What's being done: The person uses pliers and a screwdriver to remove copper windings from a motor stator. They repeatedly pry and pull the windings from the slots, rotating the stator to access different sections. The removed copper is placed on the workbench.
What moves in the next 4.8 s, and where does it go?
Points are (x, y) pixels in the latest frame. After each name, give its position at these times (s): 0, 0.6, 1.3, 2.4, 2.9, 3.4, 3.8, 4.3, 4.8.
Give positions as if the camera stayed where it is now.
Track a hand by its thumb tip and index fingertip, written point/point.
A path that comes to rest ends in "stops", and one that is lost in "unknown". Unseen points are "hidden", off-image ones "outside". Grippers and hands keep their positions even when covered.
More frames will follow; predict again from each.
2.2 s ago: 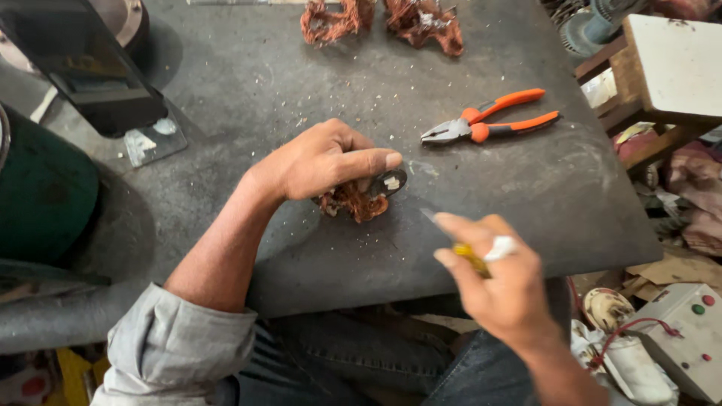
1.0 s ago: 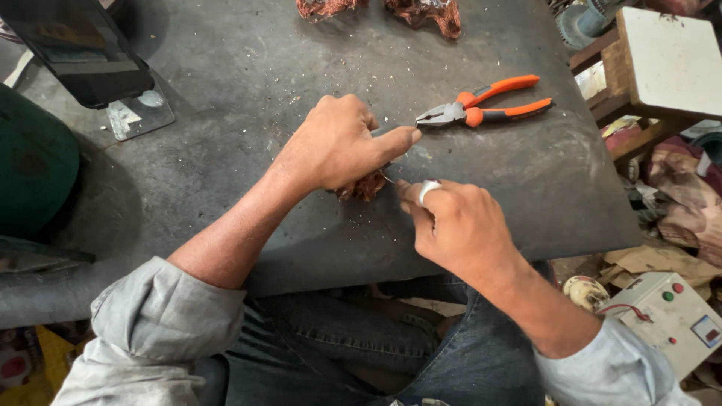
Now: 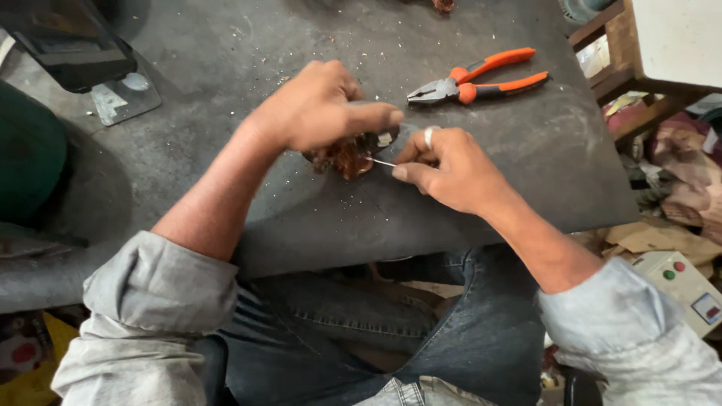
round motor stator with copper windings: (352, 142) (326, 121) (328, 145) (324, 147) (319, 146) (321, 142) (327, 150) (341, 158) (335, 146)
small yellow-handled screwdriver: (404, 169) (396, 155) (359, 169) (429, 149) stops
orange-handled pliers: (473, 82) (473, 82) (473, 82) (473, 82) (467, 87) (475, 206) (401, 201) (402, 206) (388, 206)
left hand: (390, 117)/(347, 131) (336, 70)/(336, 103) (360, 115)/(345, 123) (346, 139)/(344, 152) (336, 132)/(325, 150) (340, 132)/(330, 134) (352, 151)/(351, 123) (358, 174)/(356, 140) (350, 139)/(351, 107)
right hand: (399, 174)/(403, 169) (377, 164)/(383, 154) (347, 178)/(362, 154) outside (475, 110)/(495, 84) (493, 243)/(464, 229) (442, 256)/(403, 222) (439, 238)/(424, 230) (401, 259)/(397, 237)

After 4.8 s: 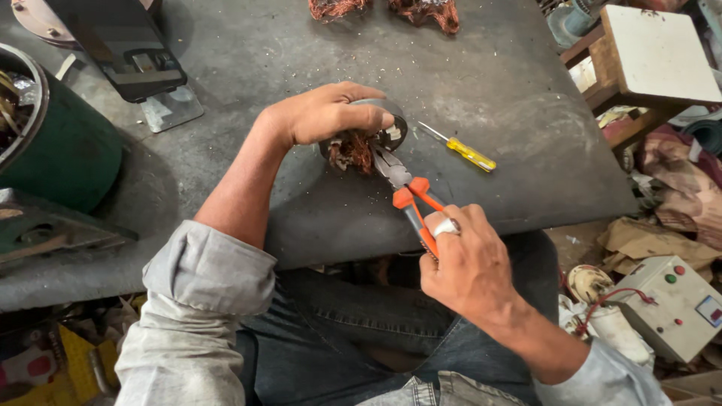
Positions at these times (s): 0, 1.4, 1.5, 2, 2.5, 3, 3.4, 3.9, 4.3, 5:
round motor stator with copper windings: (363, 134) (363, 143) (364, 145) (367, 138) (368, 136) (361, 133) (358, 127) (363, 130) (371, 140) (387, 126)
small yellow-handled screwdriver: (456, 145) (456, 145) (456, 145) (456, 145) (456, 145) (458, 143) (451, 170) (423, 180) (413, 177) (403, 149)
orange-handled pliers: (415, 200) (408, 203) (402, 201) (388, 183) (434, 219) (519, 109) stops
left hand: (382, 123)/(378, 96) (390, 135)/(385, 119) (390, 137)/(385, 119) (389, 129)/(387, 113) (396, 117)/(370, 121) (397, 107)/(359, 136) (391, 104)/(360, 118) (400, 104)/(397, 105) (416, 114)/(408, 113) (419, 98)/(399, 88)
right hand: (434, 253)/(430, 228) (435, 242)/(417, 227) (439, 233)/(424, 228) (403, 238)/(401, 210) (467, 285)/(462, 253) (480, 154)/(495, 124) (447, 173)/(445, 157) (416, 185)/(409, 163) (420, 187)/(400, 166) (426, 164)/(413, 158)

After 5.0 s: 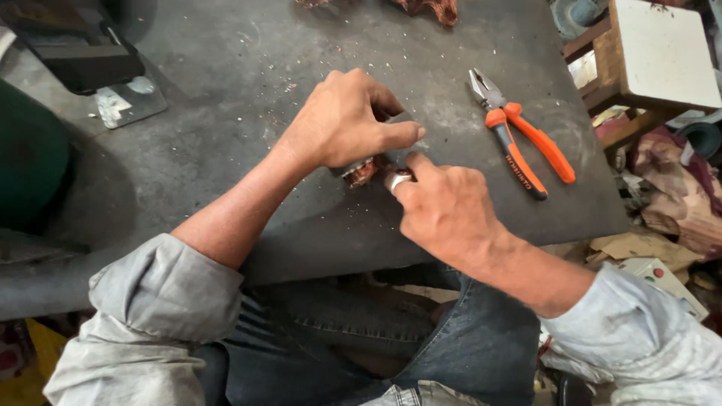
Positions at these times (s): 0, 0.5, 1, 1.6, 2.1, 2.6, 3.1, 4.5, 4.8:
round motor stator with copper windings: (376, 152) (361, 142) (340, 133) (330, 129) (324, 123) (338, 147) (328, 146) stops
small yellow-handled screwdriver: (391, 165) (417, 185) (394, 186) (370, 182) (375, 174) (363, 181) (476, 140) (456, 129) (456, 129)
orange-handled pliers: (510, 123) (510, 123) (510, 123) (510, 123) (510, 123) (510, 123) (510, 123) (394, 296) (384, 246)
left hand: (409, 128)/(389, 111) (390, 109)/(386, 105) (351, 100)/(369, 102) (339, 97)/(351, 90) (339, 86)/(348, 89) (369, 136)/(369, 115) (355, 132)/(358, 118) (352, 141)/(361, 129) (350, 142)/(358, 129)
right hand: (413, 192)/(401, 184) (410, 186)/(398, 172) (388, 193)/(388, 172) (377, 189)/(373, 171) (376, 179)/(367, 154) (358, 181)/(365, 164) (454, 148)/(462, 127) (424, 371)/(401, 335) (421, 314)/(395, 278)

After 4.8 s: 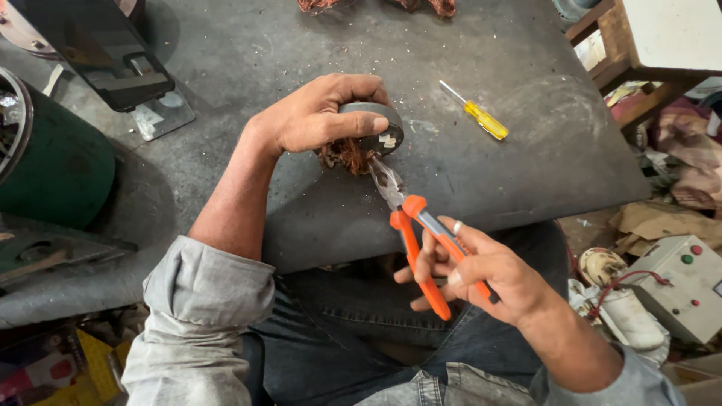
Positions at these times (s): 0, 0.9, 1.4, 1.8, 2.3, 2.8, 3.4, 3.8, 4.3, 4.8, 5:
round motor stator with copper windings: (361, 136) (362, 145) (368, 144) (362, 146) (358, 149) (356, 150) (351, 147) (360, 135) (352, 134) stops
orange-handled pliers: (414, 223) (421, 222) (413, 216) (401, 228) (396, 228) (392, 212) (391, 210) (411, 186) (429, 192) (520, 74) (518, 75)
left hand: (380, 126)/(385, 116) (379, 153)/(393, 141) (400, 150)/(397, 131) (394, 143)/(394, 130) (392, 141)/(392, 132) (390, 139)/(383, 135) (374, 125)/(378, 126) (386, 119)/(369, 123) (375, 131)/(355, 107) (369, 141)/(355, 137) (368, 143)/(347, 127)
right hand: (455, 275)/(428, 248) (476, 276)/(427, 238) (468, 264)/(423, 235) (428, 293)/(411, 254) (410, 286)/(403, 246) (408, 271)/(397, 242) (412, 267)/(402, 231) (432, 232)/(419, 200) (458, 249)/(445, 209) (487, 120)/(497, 93) (476, 112)/(493, 89)

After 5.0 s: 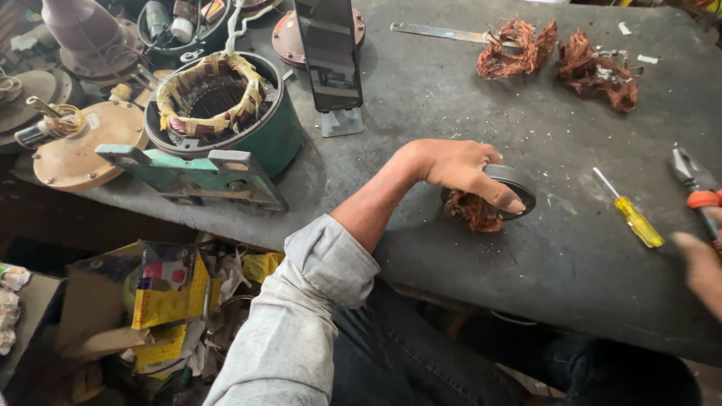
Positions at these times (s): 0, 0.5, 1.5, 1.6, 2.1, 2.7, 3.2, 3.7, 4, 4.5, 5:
round motor stator with copper windings: (490, 196) (488, 195) (491, 182) (485, 179) (472, 175) (474, 179) (474, 183) (482, 188) stops
small yellow-handled screwdriver: (626, 206) (641, 225) (615, 266) (603, 264) (517, 238) (514, 239) (514, 241) (521, 240) (526, 237) (529, 238) (522, 236)
left hand: (511, 210)/(488, 189) (508, 210)/(483, 175) (525, 174)/(493, 164) (515, 170)/(492, 163) (504, 158)/(506, 155) (507, 174)/(514, 162) (506, 186)/(518, 170) (508, 197)/(522, 178) (510, 202)/(527, 181) (507, 199)/(527, 182) (503, 197)/(522, 181)
right hand: (635, 222)/(666, 206) (635, 247)/(643, 239) (606, 270)/(619, 257) (597, 265)/(610, 260) (515, 244)/(521, 228) (511, 243)/(514, 227) (511, 247)/(514, 230) (511, 246)/(512, 232) (517, 247)/(514, 232) stops

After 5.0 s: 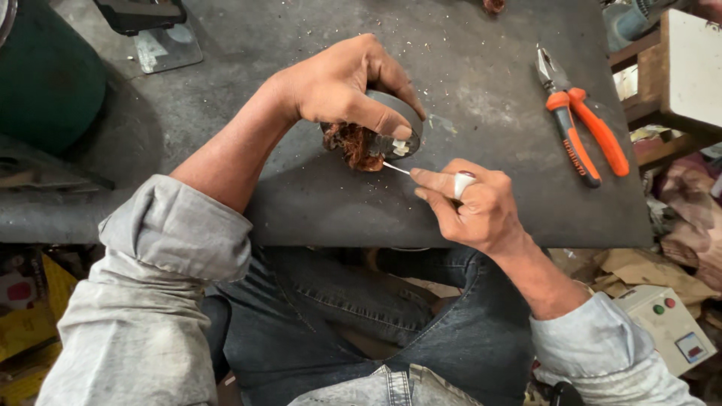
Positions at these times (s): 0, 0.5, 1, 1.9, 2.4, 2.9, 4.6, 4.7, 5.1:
round motor stator with copper windings: (373, 129) (380, 134) (379, 135) (357, 108) (362, 112) (372, 121) (370, 109) (368, 112) (358, 109)
small yellow-handled screwdriver: (422, 178) (418, 182) (413, 184) (394, 166) (388, 163) hidden (476, 137) stops
left hand: (398, 138)/(416, 115) (407, 146)/(421, 123) (408, 147)/(423, 123) (382, 68)/(388, 77) (396, 79)/(392, 81) (419, 97)/(416, 83) (366, 123)/(397, 56) (361, 116)/(393, 63) (352, 106)/(388, 67)
right hand: (421, 188)/(415, 173) (423, 190)/(412, 180) (420, 196)/(404, 180) (390, 178)/(387, 150) (384, 170)/(384, 151) (373, 140)/(373, 135) unknown

